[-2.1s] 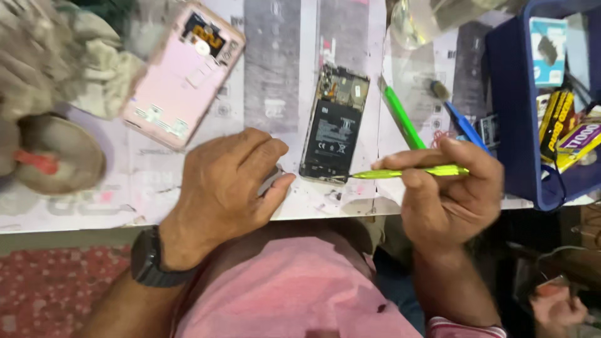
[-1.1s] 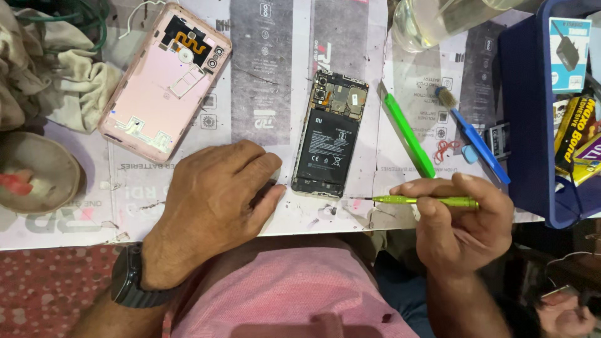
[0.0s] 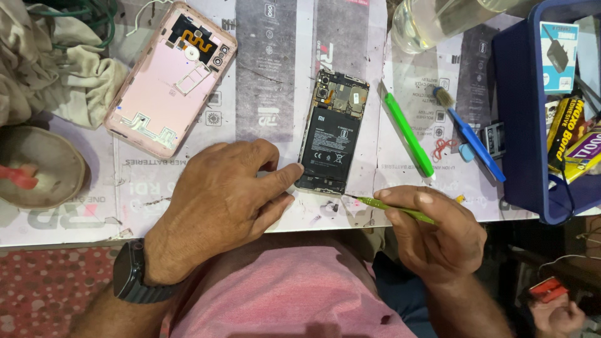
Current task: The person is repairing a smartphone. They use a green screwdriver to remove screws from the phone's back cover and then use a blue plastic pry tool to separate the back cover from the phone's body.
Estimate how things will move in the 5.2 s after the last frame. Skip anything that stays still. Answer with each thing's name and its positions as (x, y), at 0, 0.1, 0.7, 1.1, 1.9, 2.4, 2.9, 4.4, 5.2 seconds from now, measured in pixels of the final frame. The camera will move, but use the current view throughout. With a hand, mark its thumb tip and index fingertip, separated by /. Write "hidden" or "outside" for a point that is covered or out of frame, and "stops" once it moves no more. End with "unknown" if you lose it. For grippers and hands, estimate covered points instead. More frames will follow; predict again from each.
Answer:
yellow-green precision screwdriver: (393, 208) (392, 208) (389, 209) (389, 208) (381, 211) (380, 213) (382, 210) (389, 207) (398, 200)
left hand: (290, 200)/(294, 174) (290, 200)/(296, 175) (289, 201)/(294, 176) (290, 199)/(295, 174) (286, 203)/(298, 162) (286, 204)/(291, 131) (287, 201)/(298, 145) (295, 202)/(308, 167) (296, 198)/(308, 165)
right hand: (391, 204)/(421, 189) (383, 204)/(416, 191) (379, 204)/(413, 192) (377, 203)/(412, 191) (377, 215)/(399, 195) (378, 218)/(393, 197) (379, 218)/(399, 193) (377, 208)/(390, 181) (384, 203)/(400, 176)

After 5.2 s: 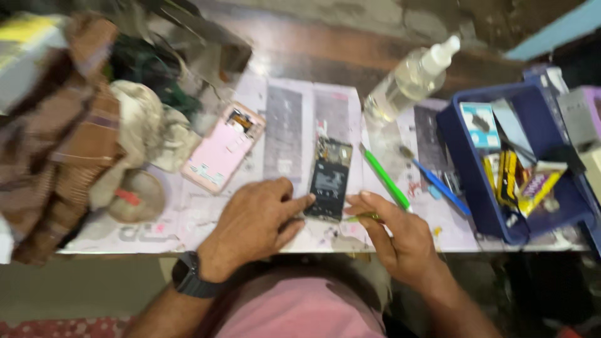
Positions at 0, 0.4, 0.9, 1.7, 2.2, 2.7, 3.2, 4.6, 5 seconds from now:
yellow-green precision screwdriver: (369, 216) (392, 226) (385, 177) hidden hidden hidden hidden hidden hidden
opened smartphone body with black battery: (329, 180) (329, 180) (329, 180) (325, 177) (329, 169) (325, 159) (328, 155) (332, 158) (327, 164)
left hand: (301, 224)/(308, 201) (301, 223)/(310, 200) (304, 219)/(309, 195) (311, 219)/(302, 201) (308, 221)/(296, 163) (295, 209)/(290, 165) (289, 200)/(294, 164) (291, 200)/(296, 166) (288, 203)/(290, 161)
right hand: (362, 222)/(366, 197) (377, 224)/(391, 212) (386, 190)/(392, 183) (325, 150)/(333, 138) (330, 147)/(339, 123) (334, 129)/(340, 108) (335, 125)/(348, 107) (337, 129)/(350, 113) (327, 136)/(336, 117)

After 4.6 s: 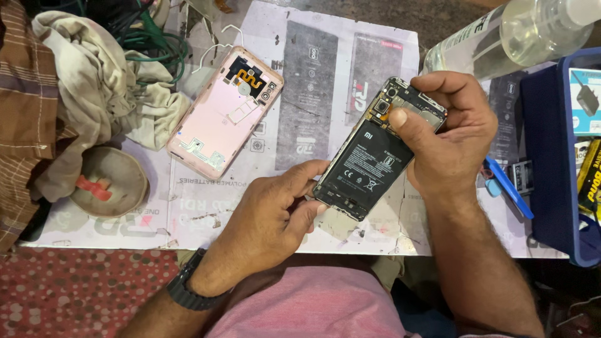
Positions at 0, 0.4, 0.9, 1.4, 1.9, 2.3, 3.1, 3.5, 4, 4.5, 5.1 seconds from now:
yellow-green precision screwdriver: hidden hidden hidden (467, 196) (445, 171) (428, 176) (402, 162) (260, 108) (206, 109) (198, 109) (363, 115)
opened smartphone body with black battery: (378, 148) (368, 152) (347, 155) (346, 149) stops
left hand: (318, 205)/(330, 160) (315, 213)/(324, 161) (318, 213)/(326, 177) (331, 212)/(338, 179) (331, 197)/(330, 188) (329, 204)/(324, 200) (323, 212)/(313, 212) (318, 217)/(314, 213) (322, 212)/(322, 209) (320, 210)/(323, 203) (285, 180)/(267, 161)
right hand: (396, 113)/(420, 89) (378, 121)/(396, 91) (349, 125)/(358, 92) (371, 139)/(381, 112) (456, 192)/(464, 176) (434, 196)/(441, 186) (386, 175)/(389, 151) (275, 116)/(280, 51) (230, 110)/(215, 66) (218, 112)/(201, 67) (383, 112)/(415, 68)

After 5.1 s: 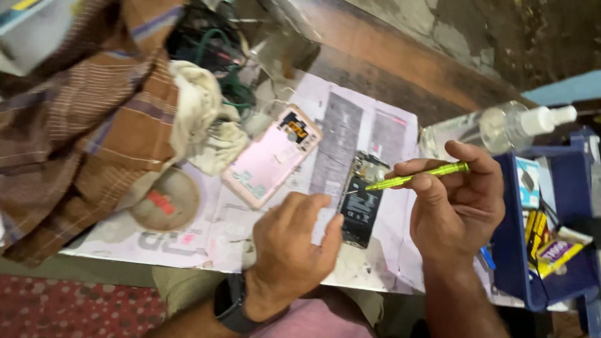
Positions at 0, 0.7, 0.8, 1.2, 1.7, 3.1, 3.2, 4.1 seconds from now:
yellow-green precision screwdriver: (410, 178) (406, 203) (405, 204) (413, 214) (411, 222) (408, 222) (416, 224) (420, 262)
left hand: (338, 219)/(329, 202) (353, 227)/(351, 211) (352, 227)/(351, 212) (350, 225)/(349, 222) (351, 226)/(347, 226) (352, 224)/(345, 218) (348, 222)/(345, 216) (353, 229)/(343, 222)
right hand: (423, 178)/(447, 153) (424, 200)/(440, 170) (422, 201)/(437, 170) (427, 213)/(453, 189) (418, 224)/(450, 203) (418, 221)/(449, 205) (427, 224)/(459, 210) (435, 270)/(475, 260)

